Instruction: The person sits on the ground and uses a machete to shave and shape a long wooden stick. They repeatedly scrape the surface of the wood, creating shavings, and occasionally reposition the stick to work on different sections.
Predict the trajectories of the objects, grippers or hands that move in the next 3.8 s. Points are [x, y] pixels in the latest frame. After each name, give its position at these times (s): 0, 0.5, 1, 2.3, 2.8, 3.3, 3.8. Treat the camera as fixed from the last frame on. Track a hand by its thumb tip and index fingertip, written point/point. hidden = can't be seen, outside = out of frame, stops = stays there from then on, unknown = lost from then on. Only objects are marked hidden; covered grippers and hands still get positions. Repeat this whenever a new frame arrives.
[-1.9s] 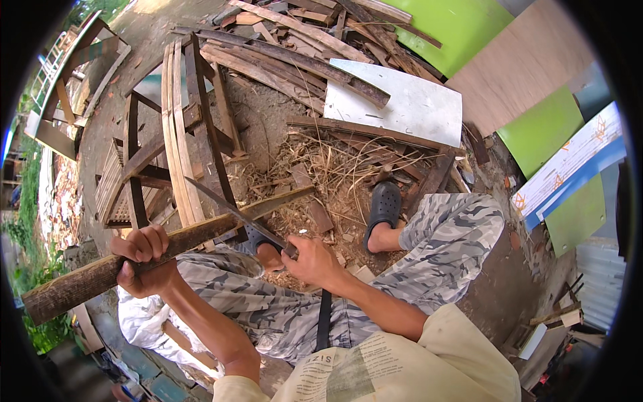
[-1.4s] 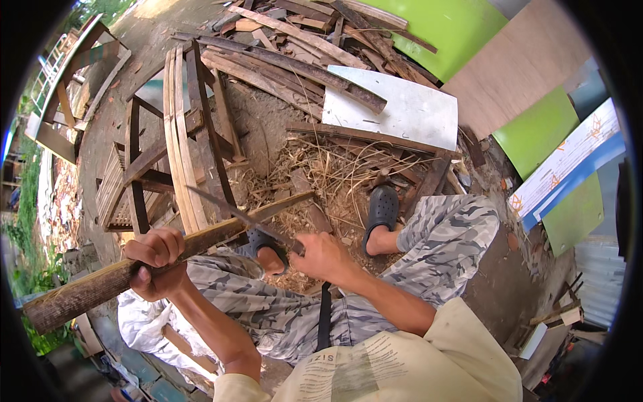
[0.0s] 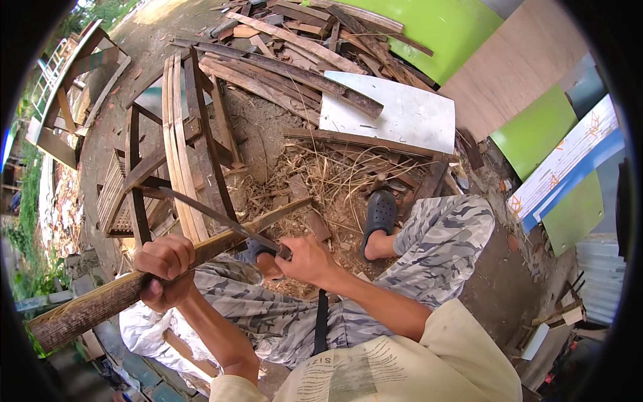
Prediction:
long split bamboo stick: [201, 252] [200, 247] [196, 246] [190, 246] [188, 243] stops
dark-bladed machete: [229, 223] [232, 221] [252, 212] [262, 211] [243, 226] [260, 225] [273, 218]
left hand: [155, 288]/[166, 278] [150, 278]/[162, 269] [151, 280]/[163, 271] [139, 266]/[146, 253] [132, 255]/[140, 246] [131, 252]/[139, 245] [134, 243]/[141, 236]
right hand: [284, 252]/[292, 251] [286, 250]/[291, 244] [291, 244]/[298, 242] [289, 248]/[295, 247] [288, 259]/[295, 257] [293, 263]/[301, 261] [303, 253]/[308, 251]

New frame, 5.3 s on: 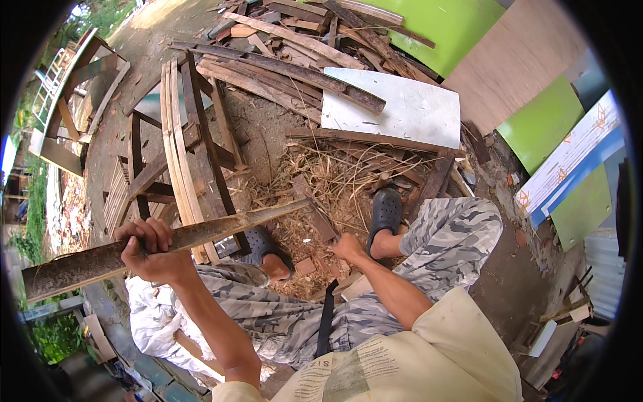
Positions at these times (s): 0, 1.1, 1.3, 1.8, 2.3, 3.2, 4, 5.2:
dark-bladed machete: [321, 217] [297, 214] [268, 228] [317, 217] [286, 225] [326, 215] [309, 221] [299, 222]
left hand: [129, 240]/[138, 235] [122, 251]/[131, 245] [118, 248]/[128, 243] [122, 259]/[131, 254] [117, 262]/[127, 258] [120, 254]/[130, 249] [121, 260]/[129, 255] [123, 259]/[132, 256]
right hand: [333, 247]/[337, 248] [316, 245]/[322, 246] [307, 250]/[311, 247] [331, 241]/[335, 241] [312, 249]/[316, 247] [336, 244]/[341, 245] [323, 241]/[328, 240] [317, 242]/[319, 239]

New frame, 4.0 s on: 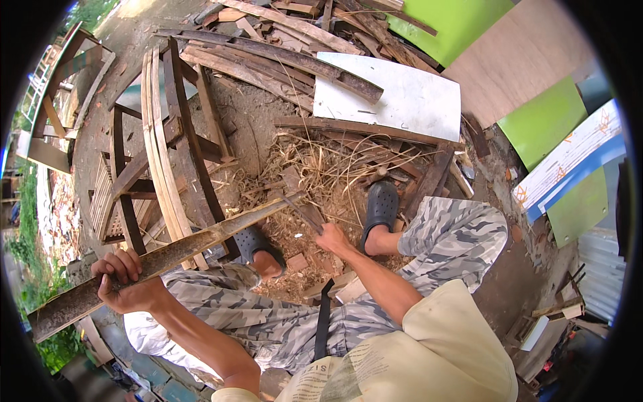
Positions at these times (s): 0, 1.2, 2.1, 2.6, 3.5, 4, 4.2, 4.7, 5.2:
long split bamboo stick: [175, 252] [169, 258] [167, 259] [168, 266] [161, 282] [165, 288] [166, 291] [172, 293] [171, 284]
dark-bladed machete: [302, 214] [293, 216] [322, 209] [327, 207] [288, 236] [222, 266] [242, 244] [251, 241] [232, 244]
left hand: [101, 277]/[110, 271] [105, 275]/[113, 270] [106, 277]/[115, 272] [115, 293]/[123, 278] [114, 327]/[125, 289] [115, 341]/[128, 300] [115, 340]/[137, 306] [117, 337]/[141, 309] [114, 343]/[132, 302]
right hand: [317, 235]/[322, 234] [311, 238]/[313, 235] [332, 234]/[337, 234] [343, 233]/[348, 237] [306, 258]/[317, 251] [279, 290]/[288, 284] [289, 278]/[297, 274] [296, 277]/[304, 271] [282, 278]/[291, 274]

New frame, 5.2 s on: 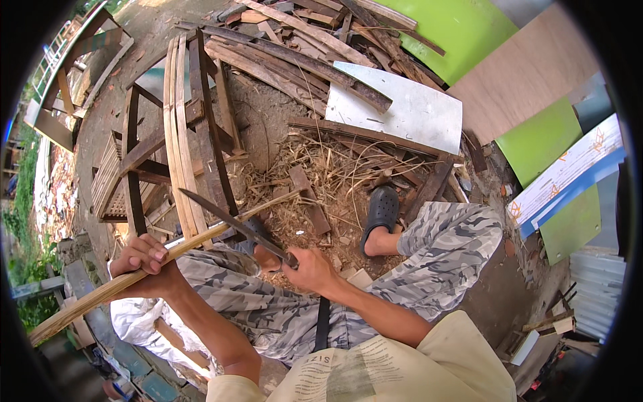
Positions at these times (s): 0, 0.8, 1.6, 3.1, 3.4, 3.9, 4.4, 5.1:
long split bamboo stick: [181, 248] [170, 251] [174, 248] [171, 262] [174, 266] [175, 257] [181, 260] [180, 264]
dark-bladed machete: [239, 226] [255, 213] [265, 208] [217, 248] [223, 248] [277, 213] [254, 223] [266, 217]
left hand: [106, 306]/[137, 260] [101, 301]/[125, 254] [98, 299]/[122, 254] [106, 286]/[134, 280] [109, 288]/[140, 283] [109, 274]/[138, 274] [114, 289]/[148, 280] [115, 295]/[146, 284]
right hand: [286, 264]/[294, 262] [290, 252]/[297, 250] [299, 243]/[306, 241] [269, 281]/[278, 275] [275, 280]/[284, 274] [297, 260]/[305, 258] [290, 267]/[300, 264] [292, 261]/[299, 260]

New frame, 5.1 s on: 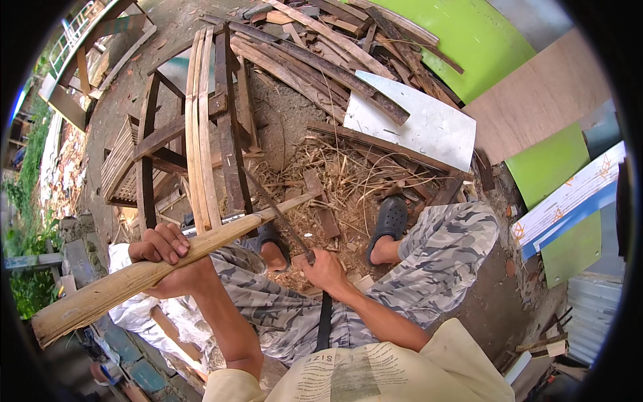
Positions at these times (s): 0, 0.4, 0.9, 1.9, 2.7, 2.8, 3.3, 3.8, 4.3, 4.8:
long split bamboo stick: [197, 247] [198, 243] [190, 241] [202, 249] [206, 252] [210, 249] [211, 252] [203, 248] [196, 247] [204, 248]
dark-bladed machete: [279, 214] [301, 213] [248, 220] [287, 220] [302, 211] [271, 220] [231, 234] [268, 215] [253, 222] [233, 233]
left hand: [127, 272]/[160, 264] [121, 271]/[155, 258] [117, 275]/[145, 253] [129, 279]/[164, 276] [119, 276]/[170, 278] [119, 278]/[172, 280] [118, 279]/[174, 283] [130, 285]/[165, 272] [125, 270]/[160, 270] [134, 274]/[168, 271]
right hand: [301, 259]/[307, 259] [312, 252]/[320, 255] [286, 263]/[295, 258] [301, 267]/[309, 264] [319, 250]/[326, 250] [307, 263]/[315, 261] [287, 268]/[294, 262] [293, 264]/[301, 262] [286, 270]/[296, 264] [287, 272]/[296, 267]

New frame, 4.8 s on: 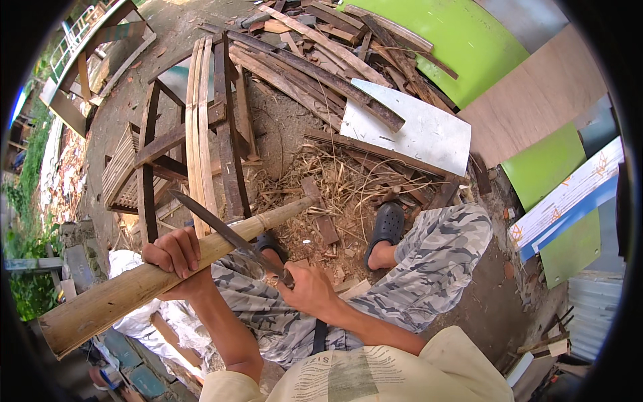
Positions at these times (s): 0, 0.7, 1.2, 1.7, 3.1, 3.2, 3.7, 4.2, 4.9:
long split bamboo stick: [205, 250] [203, 247] [192, 234] [201, 239] [201, 237] [203, 235] [196, 237] [194, 237] [190, 236]
dark-bladed machete: [233, 237] [330, 223] [291, 216] [267, 220] [274, 209] [272, 211] [255, 215] [286, 208] [245, 221]
left hand: [136, 273]/[169, 271] [126, 285]/[155, 266] [115, 285]/[123, 214] [116, 290]/[156, 252] [118, 288]/[160, 251] [118, 288]/[159, 251] [116, 289]/[151, 246] [115, 286]/[149, 242] [117, 283]/[153, 243]
right hand: [286, 276]/[294, 271] [334, 253]/[338, 256] [311, 250]/[317, 250] [305, 257]/[310, 256] [309, 245]/[314, 244] [308, 245]/[313, 245] [300, 244]/[306, 240] [318, 238]/[323, 237] [290, 257]/[298, 253]

